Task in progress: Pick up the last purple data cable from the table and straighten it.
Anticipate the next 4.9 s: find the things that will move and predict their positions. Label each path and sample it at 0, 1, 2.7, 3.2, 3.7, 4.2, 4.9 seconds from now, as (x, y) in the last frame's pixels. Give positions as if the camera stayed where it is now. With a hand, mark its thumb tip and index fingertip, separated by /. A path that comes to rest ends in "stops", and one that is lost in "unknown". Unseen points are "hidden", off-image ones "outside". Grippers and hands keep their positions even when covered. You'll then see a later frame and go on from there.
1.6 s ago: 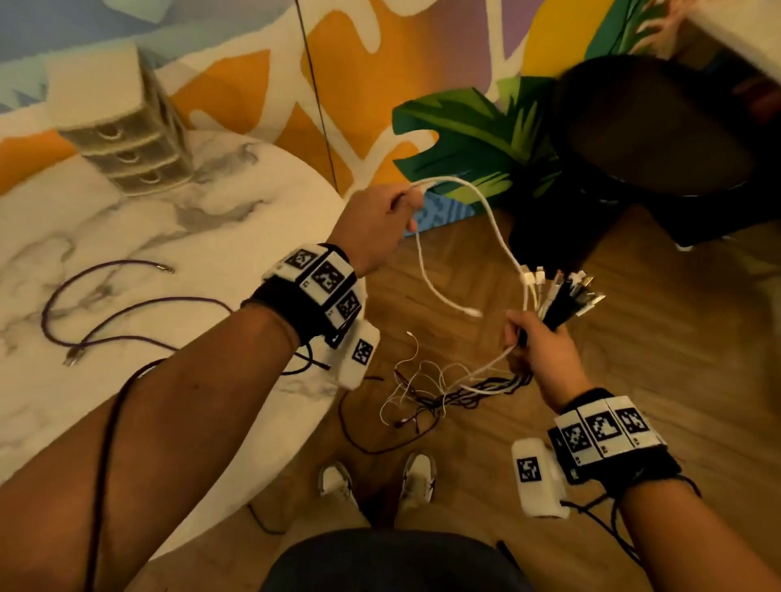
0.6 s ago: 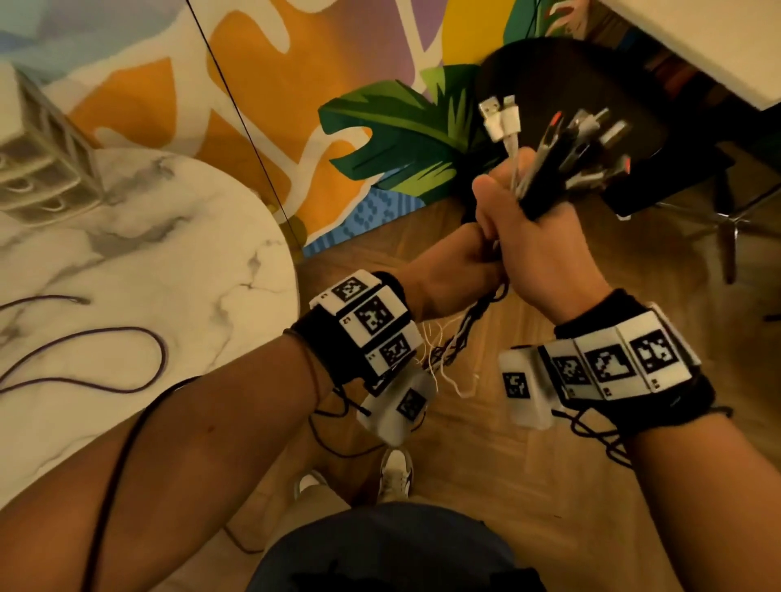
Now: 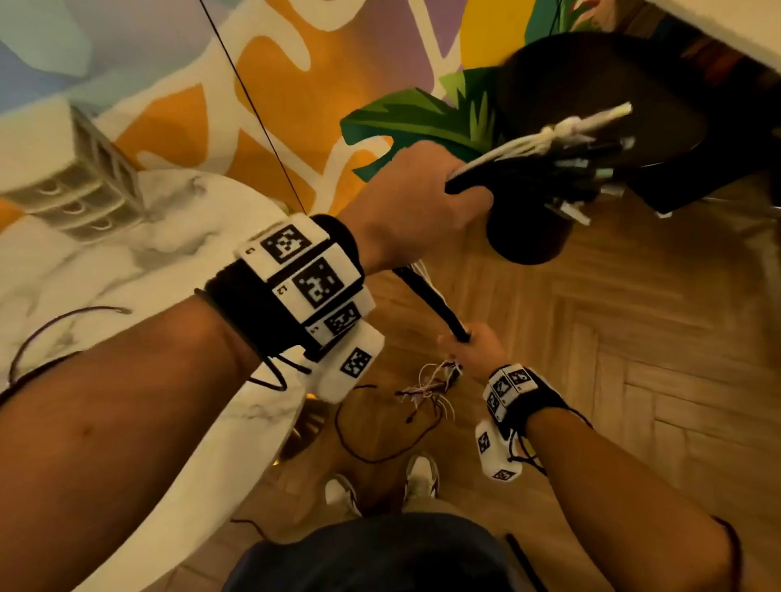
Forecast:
bundle of black and white data cables: (458, 189) (405, 74) (437, 299) (382, 393) (308, 384) (287, 319) (258, 348)
purple data cable: (55, 323) (55, 323) (55, 323) (55, 323) (55, 323) (24, 364) (65, 379)
left hand: (481, 194)/(446, 218) (389, 36)/(346, 70) (455, 276)/(445, 254) (423, 298)/(409, 303) (338, 295)/(332, 291) (172, 410)/(175, 389) (94, 401)/(91, 398)
right hand: (441, 341)/(453, 354) (461, 248)/(471, 267) unknown

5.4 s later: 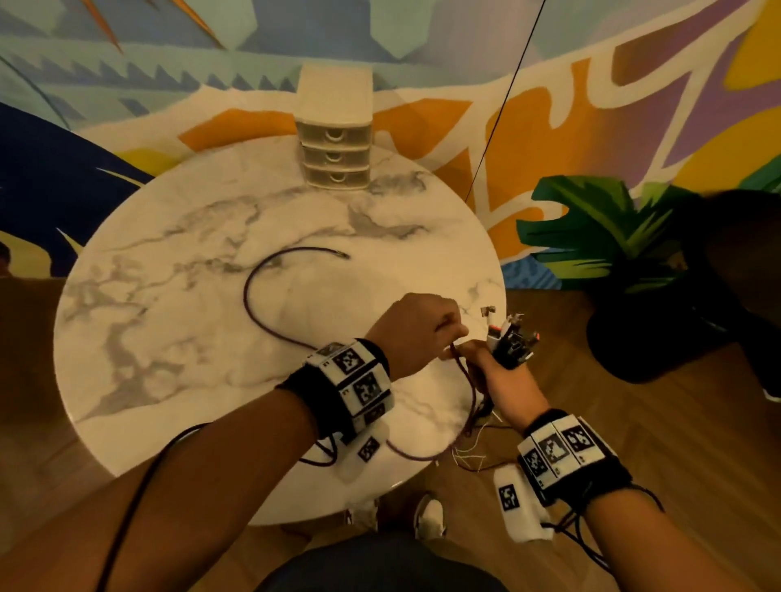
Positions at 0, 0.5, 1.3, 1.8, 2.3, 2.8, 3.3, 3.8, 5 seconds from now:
bundle of black and white data cables: (506, 354) (572, 372) (626, 370) (667, 372) (757, 392) outside outside (716, 278) (695, 308)
purple data cable: (299, 342) (331, 366) (372, 373) (443, 315) (659, 251) hidden hidden hidden hidden
left hand: (464, 325)/(455, 329) (572, 332)/(571, 325) (543, 427)/(548, 415) (416, 326)/(403, 353) (704, 223)/(690, 285) (572, 433)/(552, 402) outside outside (766, 321)/(765, 348)
right hand: (469, 340)/(450, 356) (517, 359)/(524, 383) (605, 324)/(624, 368) (688, 321)/(690, 357) outside outside outside/(770, 317) (591, 393)/(624, 410) (590, 403)/(598, 363)

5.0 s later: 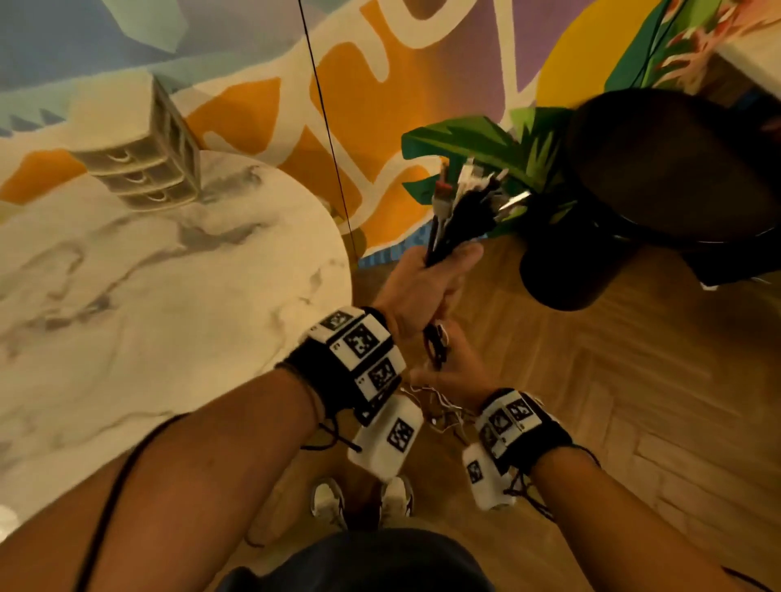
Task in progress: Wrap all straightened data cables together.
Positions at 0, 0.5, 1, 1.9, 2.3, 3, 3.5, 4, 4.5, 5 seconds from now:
bundle of black and white data cables: (445, 250) (431, 275) (387, 288) (318, 309) (303, 392) (313, 241) (329, 202) (321, 244) (363, 299) (361, 254)
left hand: (478, 251)/(454, 285) (474, 283)/(468, 291) (420, 285)/(427, 284) (350, 316)/(354, 317) (341, 310)/(332, 330) (351, 227)/(319, 270) (346, 157)/(335, 203) (294, 159)/(291, 191) (385, 242)/(360, 260) (369, 199)/(358, 249)
right hand: (406, 368)/(405, 326) (427, 311)/(416, 305) (400, 230)/(367, 237) (280, 202)/(246, 211) (235, 244)/(247, 290) (316, 303)/(327, 323) (361, 286)/(370, 280) (381, 342)/(380, 346) (441, 316)/(445, 356) (428, 330)/(435, 305)

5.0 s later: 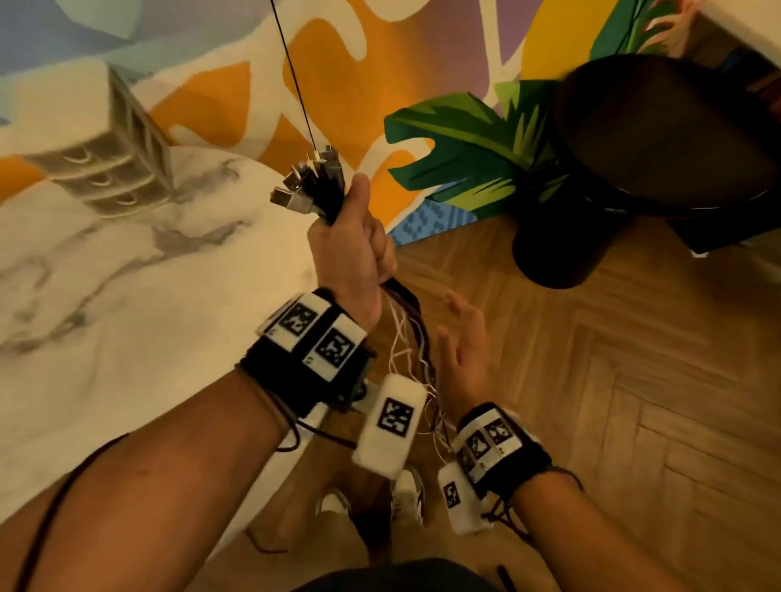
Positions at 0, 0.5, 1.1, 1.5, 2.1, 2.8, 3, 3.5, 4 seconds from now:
bundle of black and white data cables: (360, 244) (351, 233) (422, 359) (401, 317) (388, 302) (385, 281) (382, 282) (352, 281) (346, 273)
left hand: (363, 181)/(356, 239) (350, 172)/(353, 224) (422, 381)/(420, 393) (380, 330)/(387, 330) (397, 281)/(408, 277) (413, 263)/(428, 278) (417, 258)/(414, 292) (384, 242)/(347, 288) (387, 237)/(336, 274)
right hand: (435, 322)/(440, 295) (389, 304)/(397, 305) (439, 305)/(436, 352) (434, 285)/(446, 338) (400, 271)/(377, 326) (379, 332)/(378, 338) (365, 329)/(365, 325) (431, 380)/(437, 391) (477, 404)/(491, 405)

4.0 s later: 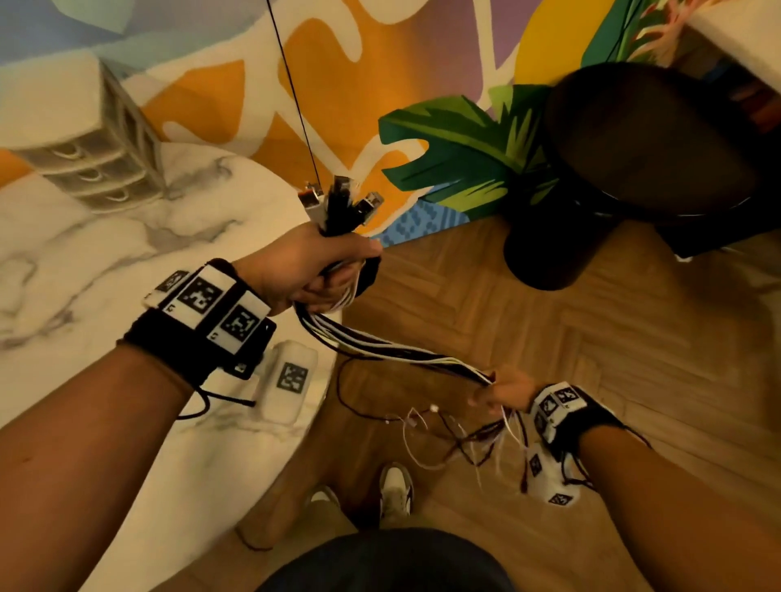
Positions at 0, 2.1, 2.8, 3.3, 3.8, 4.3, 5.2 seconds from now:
bundle of black and white data cables: (339, 275) (331, 240) (371, 292) (381, 362) (365, 317) (350, 311) (312, 310)
left hand: (381, 242)/(330, 277) (321, 177)/(337, 233) (406, 270)/(342, 310) (365, 412)/(344, 406) (347, 359)/(341, 353) (361, 322)/(363, 333) (325, 296)/(341, 303)
right hand: (466, 403)/(479, 404) (343, 304)/(352, 309) (406, 382)/(419, 389) (406, 357)/(422, 363) (384, 275)/(375, 319) (385, 298)/(354, 310) (337, 385)/(348, 400)

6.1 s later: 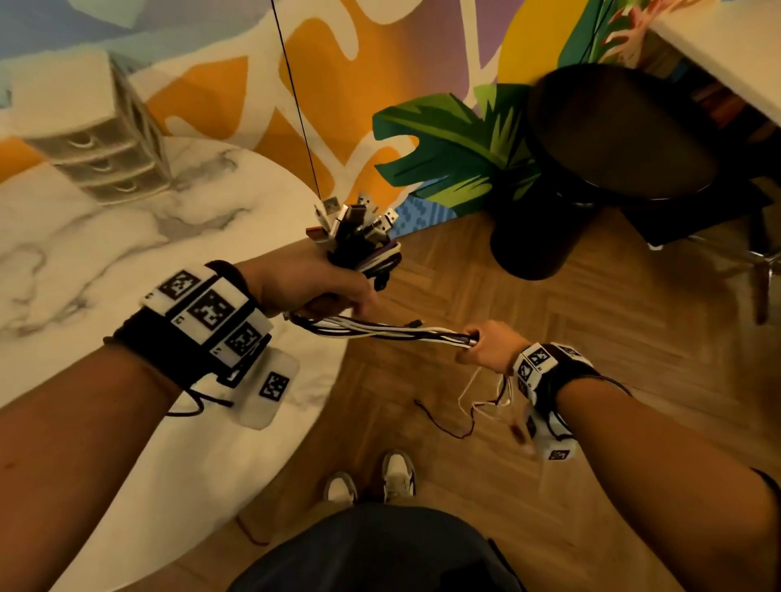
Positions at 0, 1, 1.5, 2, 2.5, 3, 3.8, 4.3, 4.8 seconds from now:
bundle of black and white data cables: (354, 275) (297, 168) (367, 175) (366, 176) (383, 271) (385, 269) (371, 232) (352, 238) (346, 244)
left hand: (376, 303)/(361, 310) (347, 196)/(333, 203) (395, 174)/(396, 200) (407, 150)/(413, 178) (415, 295)/(402, 312) (406, 295)/(409, 293) (389, 196)/(410, 202) (373, 217)/(397, 213) (360, 215)/(379, 226)
right hand: (454, 357)/(460, 353) (534, 384)/(534, 373) (462, 319)/(461, 292) (348, 290)/(352, 278) (394, 320)/(405, 324) (408, 259)/(419, 278) (386, 245)/(388, 196) (377, 263)/(365, 207) (351, 285)/(388, 201)

